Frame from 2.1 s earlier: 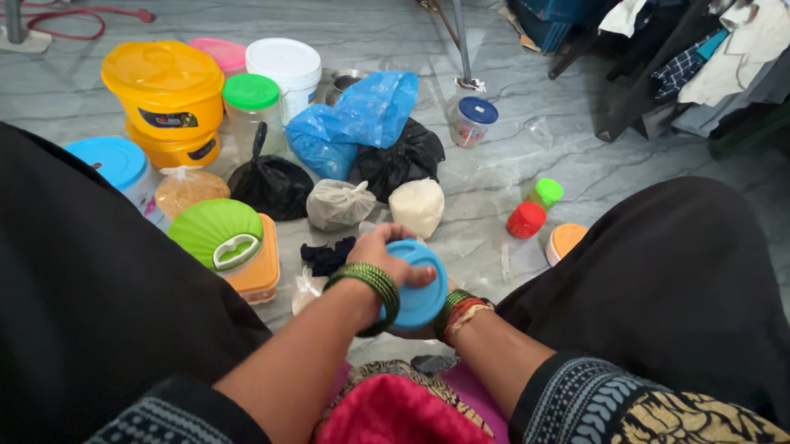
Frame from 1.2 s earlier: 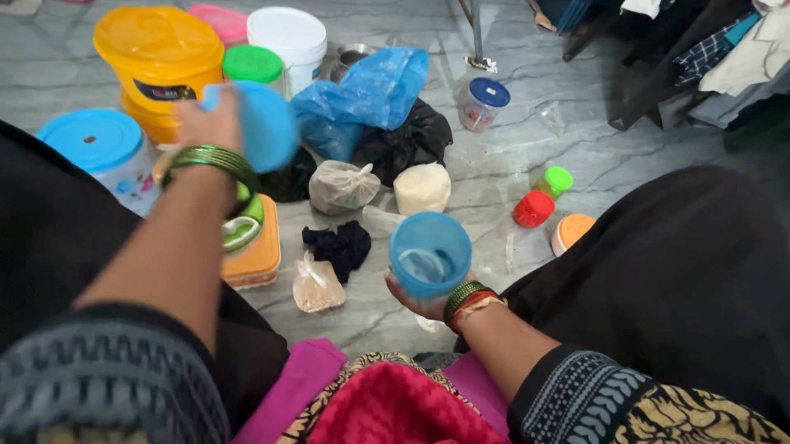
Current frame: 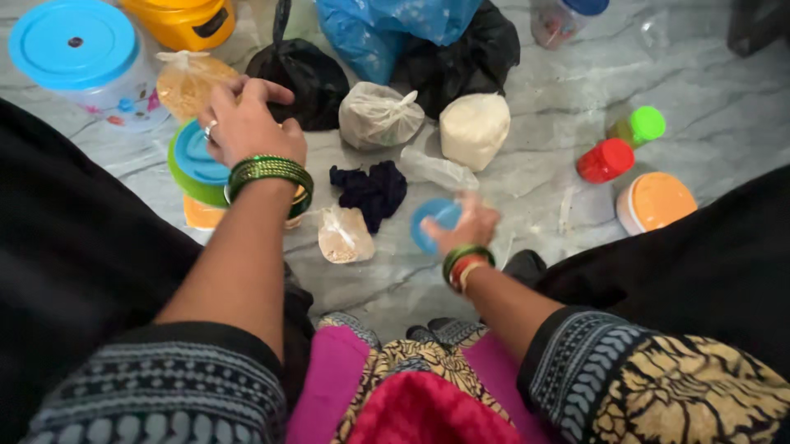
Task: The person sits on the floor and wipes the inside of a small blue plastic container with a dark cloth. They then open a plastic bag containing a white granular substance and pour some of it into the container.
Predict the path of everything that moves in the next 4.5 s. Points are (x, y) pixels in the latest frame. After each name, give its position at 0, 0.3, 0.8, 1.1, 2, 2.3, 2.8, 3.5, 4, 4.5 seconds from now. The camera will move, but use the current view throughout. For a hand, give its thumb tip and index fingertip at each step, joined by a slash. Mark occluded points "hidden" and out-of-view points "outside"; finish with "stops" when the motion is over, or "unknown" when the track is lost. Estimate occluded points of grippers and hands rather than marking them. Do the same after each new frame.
small blue plastic container: (434, 224) (404, 236) (409, 251) (410, 242) (422, 213) (419, 230) (423, 162) (366, 134) (388, 116) (410, 110)
dark cloth: (370, 191) (370, 191) (370, 191) (370, 191) (370, 191) (370, 191) (370, 191) (397, 187) (451, 130) (545, 68)
left hand: (290, 131)/(288, 104) (313, 127)/(314, 101) (342, 137)/(347, 121) (382, 176)/(383, 166) (377, 192)/(378, 185) (373, 192)/(377, 186) (413, 191)/(369, 163) (395, 164)/(331, 122) (410, 137)/(350, 102) (417, 177)/(373, 75)
right hand: (437, 220)/(462, 196) (422, 247)/(431, 214) (407, 236)/(421, 248) (432, 223)/(402, 246) (417, 225)/(441, 193) (416, 242)/(426, 202) (460, 150)/(427, 162) (388, 207)/(382, 184) (467, 118)/(447, 114) (587, 44)/(551, 54)

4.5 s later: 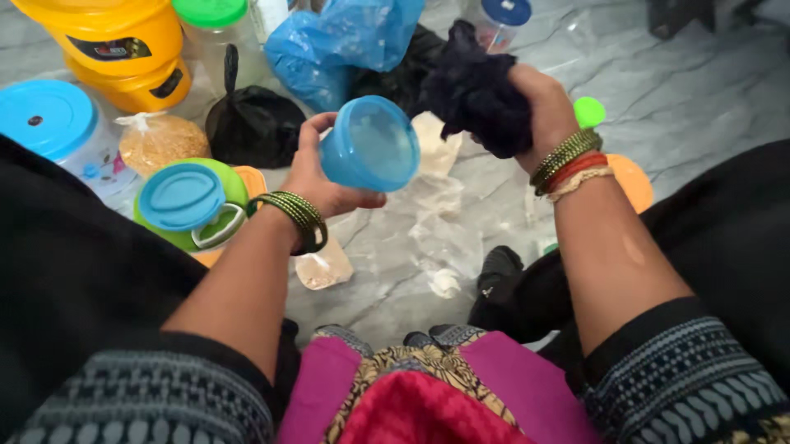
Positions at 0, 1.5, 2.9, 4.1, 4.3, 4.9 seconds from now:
small blue plastic container: (369, 146) (414, 236) (376, 243) (381, 224) (363, 187) (319, 143)
dark cloth: (475, 96) (404, 340) (365, 354) (434, 386) (451, 393) (564, 287)
left hand: (383, 204)/(333, 119) (387, 296)/(417, 180) (367, 176)/(369, 196) (362, 136)/(378, 157) (323, 115)/(351, 131) (250, 101)/(297, 99)
right hand: (509, 72)/(483, 84) (396, 212)/(381, 204) (331, 326)/(326, 259) (346, 288)/(346, 244) (406, 188)/(379, 169) (499, 155)/(482, 142)

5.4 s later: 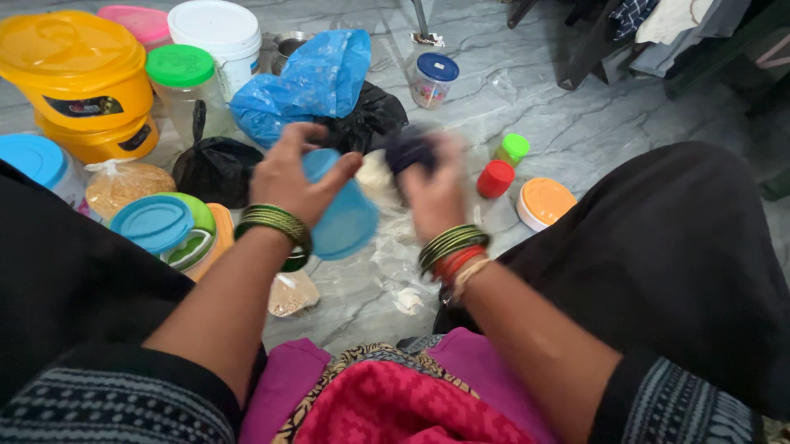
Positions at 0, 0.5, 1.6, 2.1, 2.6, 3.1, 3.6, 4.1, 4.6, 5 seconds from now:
small blue plastic container: (336, 207) (341, 209) (361, 248) (356, 222) (348, 216) (346, 250) (303, 167) (306, 185) (338, 220) (310, 208)
dark cloth: (410, 153) (378, 200) (345, 247) (375, 259) (362, 257) (353, 306) (396, 265) (372, 169) (365, 271) (384, 234)
left hand: (358, 163)/(319, 134) (367, 164)/(325, 135) (344, 187)/(342, 208) (340, 148)/(338, 159) (323, 153)/(316, 164) (343, 186)/(323, 188) (270, 110)/(242, 111) (264, 153)/(297, 166) (311, 160)/(325, 179) (259, 173)/(282, 188)
right hand: (415, 162)/(428, 142) (389, 196)/(396, 171) (334, 269)/(323, 259) (350, 217)/(337, 228) (335, 226)/(327, 230) (321, 284)/(318, 269) (385, 263)/(380, 254) (364, 182)/(369, 149) (332, 238)/(320, 228) (365, 213)/(359, 201)

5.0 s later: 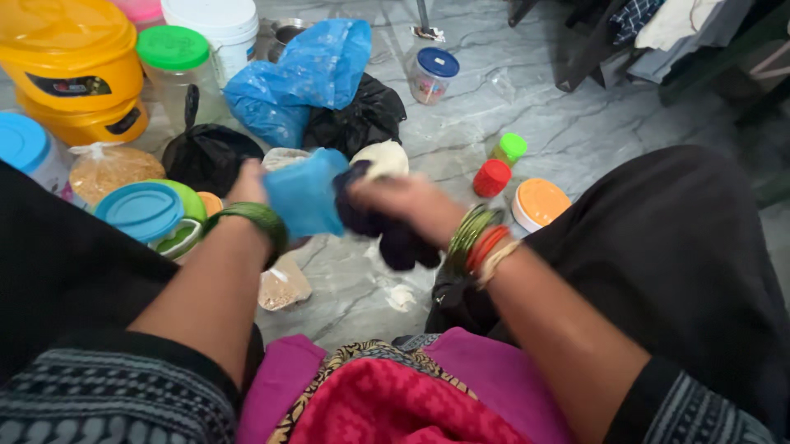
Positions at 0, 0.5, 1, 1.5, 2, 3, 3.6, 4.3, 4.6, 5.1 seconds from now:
small blue plastic container: (306, 195) (357, 225) (364, 259) (361, 272) stops
small round blue lid: (140, 211) (155, 194) (160, 198) (183, 197) (310, 220) (332, 213) (335, 222) (325, 217) (316, 215) (298, 210)
dark cloth: (385, 224) (390, 233) (370, 264) (376, 236) (330, 198) (340, 265) (351, 209) (344, 208) (322, 231) (365, 201)
left hand: (253, 157)/(276, 173) (183, 201)/(159, 195) (161, 229)/(122, 240) (159, 218)/(146, 219) (291, 190)/(280, 206) (314, 183)/(316, 189) (317, 184)/(324, 187) (306, 187)/(321, 186) (290, 199)/(301, 207) (264, 175)/(278, 177)
right hand: (367, 201)/(359, 189) (363, 243)/(381, 226) (377, 287)/(374, 261) (353, 240)/(371, 242) (323, 190)/(324, 181) (319, 243)/(314, 242) (344, 225)/(351, 209) (345, 220)/(343, 191) (328, 261)/(305, 227) (372, 215)/(360, 194)

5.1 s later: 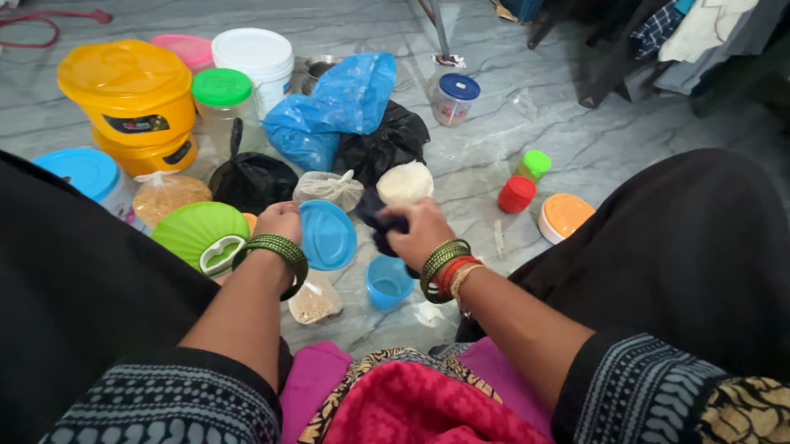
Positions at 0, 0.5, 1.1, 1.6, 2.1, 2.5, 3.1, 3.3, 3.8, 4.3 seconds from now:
small round blue lid: (323, 234) (342, 232) (356, 247) (337, 240) (344, 241) (316, 215) (309, 210) (324, 243) (367, 245) (368, 217)
dark cloth: (384, 224) (366, 253) (371, 236) (337, 265) (364, 232) (376, 241) (365, 198) (354, 225) (393, 229) (402, 235)
left hand: (293, 204)/(306, 205) (318, 202)/(327, 201) (342, 215)/(348, 217) (307, 215)/(323, 214) (327, 210)/(337, 208) (282, 194)/(292, 183) (322, 182)/(340, 170) (355, 195)/(382, 191) (350, 215)/(358, 210) (351, 220)/(362, 205)
right hand: (390, 237)/(379, 219) (363, 265)/(364, 247) (365, 244)/(370, 216) (354, 287)/(341, 268) (369, 267)/(364, 234) (371, 220)/(362, 227) (352, 170)/(351, 155) (330, 210)/(325, 175) (379, 215)/(388, 198) (397, 198)/(394, 211)

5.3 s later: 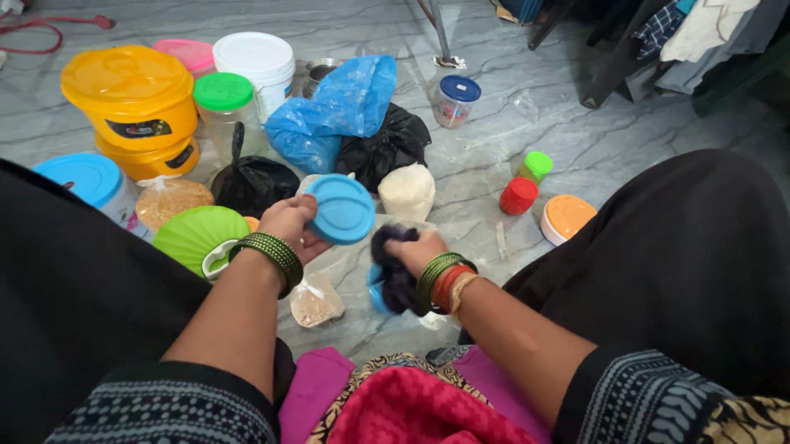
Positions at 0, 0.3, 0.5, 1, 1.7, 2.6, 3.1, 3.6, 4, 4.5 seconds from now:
small round blue lid: (339, 208) (341, 233) (347, 238) (342, 232) (348, 225) (348, 202) (311, 228) (321, 215) (333, 234) (277, 214)
dark cloth: (396, 268) (356, 228) (366, 236) (365, 242) (410, 248) (386, 257) (383, 266) (332, 213) (366, 230) (315, 259)
left hand: (318, 201)/(322, 195) (331, 208)/(338, 212) (335, 215)/(343, 216) (331, 215)/(341, 215) (327, 213)/(334, 206) (317, 199)/(319, 204) (295, 186)/(318, 199) (302, 174)/(344, 179) (319, 188)/(352, 205) (239, 177)/(277, 186)
right hand: (386, 239)/(393, 236) (357, 233)/(363, 216) (366, 244)/(368, 232) (366, 252)/(360, 239) (398, 224)/(403, 214) (379, 220)/(379, 226) (369, 252)/(368, 235) (336, 223)/(334, 203) (360, 233)/(359, 222) (315, 266)/(314, 248)

